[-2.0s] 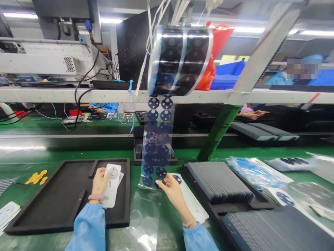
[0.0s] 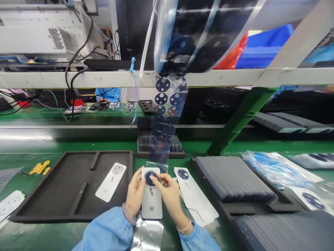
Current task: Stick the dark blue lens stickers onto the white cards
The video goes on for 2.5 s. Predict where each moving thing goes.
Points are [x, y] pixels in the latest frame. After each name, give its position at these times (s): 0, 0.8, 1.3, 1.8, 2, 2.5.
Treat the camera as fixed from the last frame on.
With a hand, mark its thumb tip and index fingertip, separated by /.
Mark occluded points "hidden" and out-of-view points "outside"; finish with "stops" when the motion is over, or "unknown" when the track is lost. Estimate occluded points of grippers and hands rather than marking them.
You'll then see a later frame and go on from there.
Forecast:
left hand: [146, 177]/[143, 167] [147, 179]/[146, 169] [147, 179]/[146, 170] [148, 180]/[146, 172] [148, 180]/[144, 173] [147, 179]/[143, 174]
right hand: [153, 177]/[155, 179] [152, 178]/[155, 180] [152, 178]/[156, 179] [152, 179]/[156, 182] [151, 178]/[162, 174] [154, 177]/[152, 172]

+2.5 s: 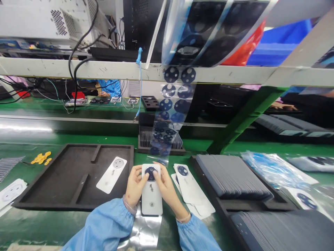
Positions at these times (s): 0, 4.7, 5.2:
white phone-back card: [151, 190] [187, 183] [187, 183]
white phone-back card: [112, 175] [153, 181] [147, 186]
dark blue lens sticker: [151, 174] [181, 169] [181, 169]
right hand: [155, 172]/[153, 166] [150, 167]/[151, 167] [151, 168]/[151, 170]

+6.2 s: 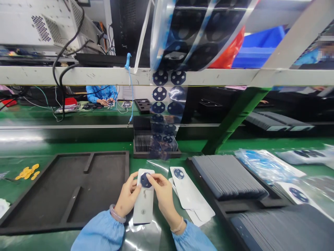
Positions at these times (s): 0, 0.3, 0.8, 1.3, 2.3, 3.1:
white phone-back card: [144, 197] [146, 196] [147, 196] [142, 194] [150, 202] [187, 194]
dark blue lens sticker: [146, 181] [147, 180] [146, 180] [141, 176] [145, 181] [178, 176]
left hand: [144, 183]/[142, 174] [144, 183]/[143, 174] [145, 182]/[140, 176] [141, 180]/[134, 174] [143, 179]/[137, 182] [137, 177]/[136, 180]
right hand: [148, 176]/[149, 177] [148, 176]/[148, 177] [146, 177]/[148, 176] [146, 178]/[157, 164] [152, 174]/[148, 174] [175, 194]/[179, 169]

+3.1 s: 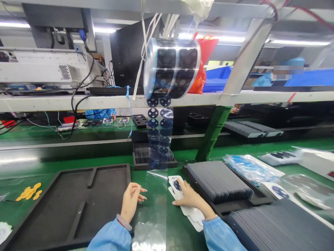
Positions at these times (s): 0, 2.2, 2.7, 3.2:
white phone-back card: [187, 199] [183, 185] stops

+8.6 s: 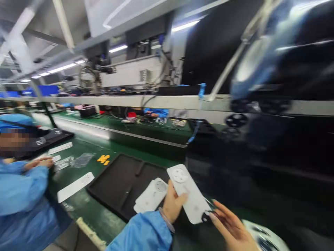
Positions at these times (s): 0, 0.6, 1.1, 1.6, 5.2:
white phone-back card: [189, 194] [208, 224] [216, 230] [215, 231] outside
white phone-back card: hidden [157, 194] [157, 194] [157, 194] [156, 183]
dark blue lens sticker: [207, 216] [214, 210] [207, 212] [208, 213] outside
left hand: [188, 194]/[182, 182] [208, 210]/[202, 206] [212, 218]/[207, 201] [213, 220]/[208, 204] [158, 169]/[157, 167]
right hand: [215, 216]/[216, 209] [225, 211]/[229, 211] [216, 211]/[220, 214] [216, 212]/[221, 214] [207, 205]/[222, 192]

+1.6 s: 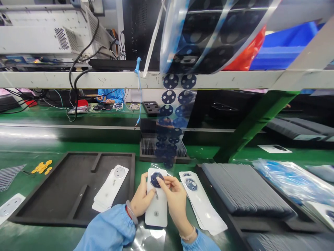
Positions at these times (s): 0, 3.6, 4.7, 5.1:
white phone-back card: [157, 197] [201, 208] stops
white phone-back card: [112, 186] [106, 179] [135, 201] [135, 199]
dark blue lens sticker: [157, 179] [192, 184] stops
roll of lens stickers on clear film: [214, 35] [214, 35] [217, 14] [219, 12]
left hand: [157, 187]/[154, 175] [110, 162]/[109, 160] [145, 177]/[147, 174] [145, 176]/[148, 171]
right hand: [159, 179]/[162, 179] [154, 175]/[164, 160] [161, 179]/[158, 166] [160, 181]/[157, 172]

